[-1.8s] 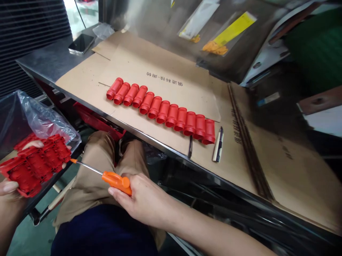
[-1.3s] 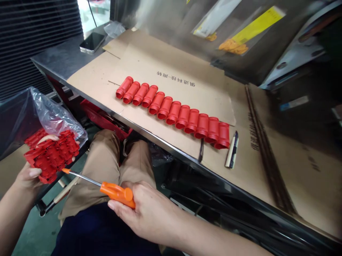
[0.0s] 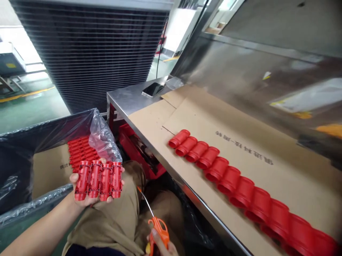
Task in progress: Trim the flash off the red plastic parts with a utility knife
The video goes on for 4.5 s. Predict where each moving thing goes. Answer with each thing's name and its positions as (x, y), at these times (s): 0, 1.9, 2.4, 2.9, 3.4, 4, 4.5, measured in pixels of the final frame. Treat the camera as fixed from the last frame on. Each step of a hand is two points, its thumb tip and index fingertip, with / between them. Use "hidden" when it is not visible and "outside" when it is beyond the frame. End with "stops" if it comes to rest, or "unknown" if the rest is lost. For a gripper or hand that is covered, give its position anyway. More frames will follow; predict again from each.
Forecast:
orange air blow gun: hidden (156, 233) (158, 229) (157, 227) (158, 230) (160, 233) outside
bunch of four red plastic parts: (193, 149) (193, 149) (190, 154) (193, 155) (176, 147) (162, 142) hidden
left hand: (75, 177)/(107, 161) (183, 169)/(216, 148) (185, 171)/(209, 153) (201, 169)/(208, 141) (194, 165)/(178, 134) (174, 155)/(171, 131) unknown

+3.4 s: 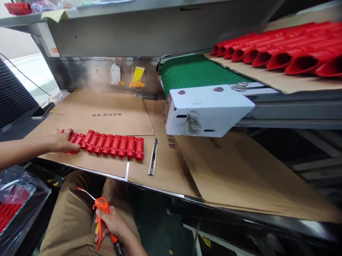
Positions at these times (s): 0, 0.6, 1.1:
orange air blow gun: (101, 204) (102, 205) (99, 220)
bunch of four red plastic parts: (73, 142) (63, 145) hidden
left hand: (80, 146)/(71, 133) (68, 149)/(67, 134) unknown

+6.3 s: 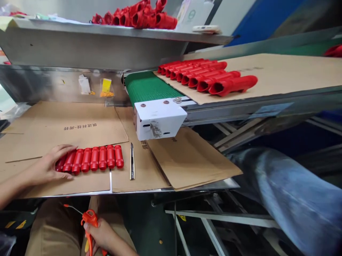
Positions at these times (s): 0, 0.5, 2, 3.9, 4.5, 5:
orange air blow gun: (87, 220) (89, 219) (88, 230) outside outside (75, 233)
bunch of four red plastic parts: (73, 160) (75, 166) outside hidden hidden outside
left hand: (72, 173)/(78, 148) (78, 176)/(89, 154) outside/(23, 179) unknown

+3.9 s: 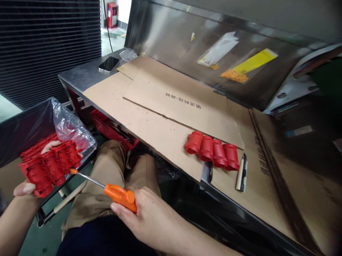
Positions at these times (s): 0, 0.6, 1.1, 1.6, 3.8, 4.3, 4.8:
orange air blow gun: (119, 195) (124, 204) (138, 180) (140, 179) hidden hidden hidden
bunch of four red plastic parts: hidden hidden (50, 172) (56, 166) hidden hidden hidden
right hand: (112, 204)/(129, 214) (117, 212)/(131, 221) (131, 179)/(132, 188) (134, 178)/(134, 187) unknown

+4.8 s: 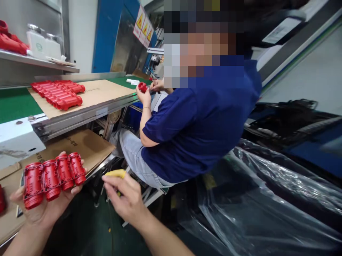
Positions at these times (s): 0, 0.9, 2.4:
bunch of four red plastic parts: hidden (81, 156) (98, 142)
right hand: (109, 182)/(103, 177) (105, 163)/(103, 158) (122, 152)/(118, 147)

